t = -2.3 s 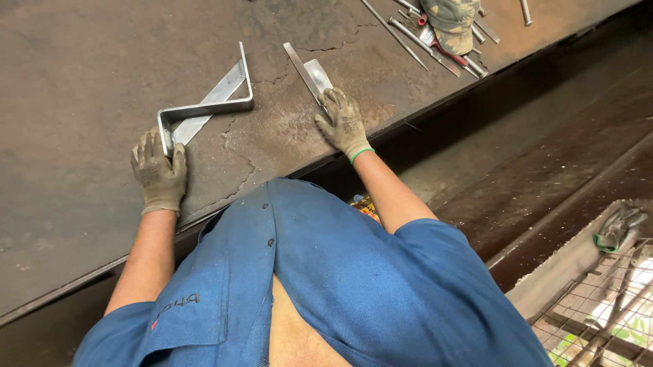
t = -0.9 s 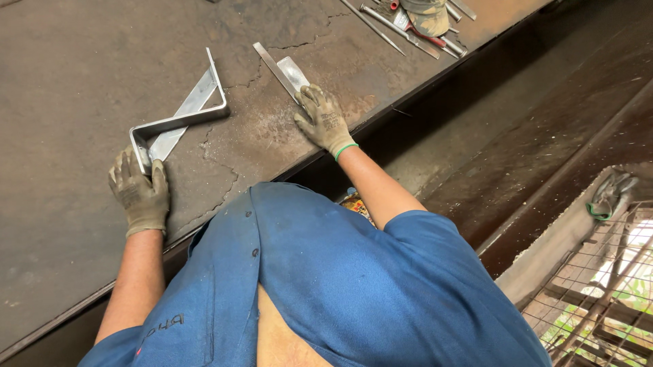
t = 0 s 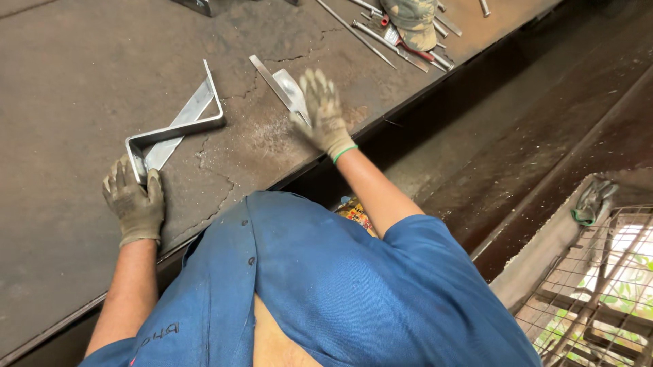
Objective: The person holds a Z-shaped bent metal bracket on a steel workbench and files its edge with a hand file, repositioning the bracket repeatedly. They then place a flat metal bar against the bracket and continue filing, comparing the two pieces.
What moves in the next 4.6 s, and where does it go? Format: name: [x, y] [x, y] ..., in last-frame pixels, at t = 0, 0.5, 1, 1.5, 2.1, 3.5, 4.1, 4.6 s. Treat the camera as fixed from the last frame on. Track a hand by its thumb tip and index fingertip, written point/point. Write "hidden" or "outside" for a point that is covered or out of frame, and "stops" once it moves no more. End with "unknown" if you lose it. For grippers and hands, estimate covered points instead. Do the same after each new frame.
right hand: [291, 114]/[305, 74] [288, 129]/[295, 95] [286, 111]/[294, 75] [285, 121]/[293, 90] [287, 135]/[291, 106] [285, 136]/[289, 107] [286, 135]/[290, 107] [292, 124]/[294, 99]

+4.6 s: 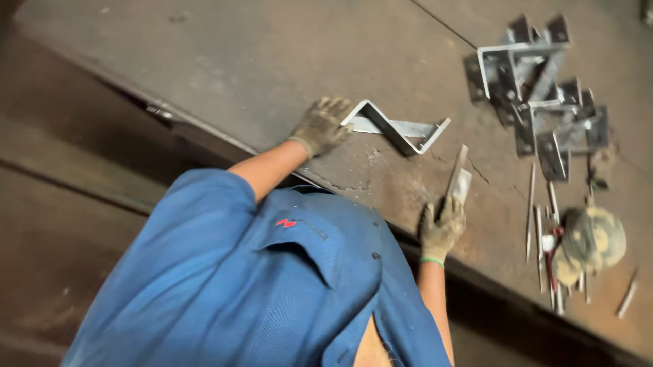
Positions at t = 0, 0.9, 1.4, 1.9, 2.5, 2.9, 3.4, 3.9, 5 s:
left hand: [350, 127]/[350, 102] [348, 130]/[350, 106] [338, 122]/[341, 100] stops
right hand: [428, 205]/[449, 196] [428, 203]/[447, 194] [414, 204]/[435, 195] stops

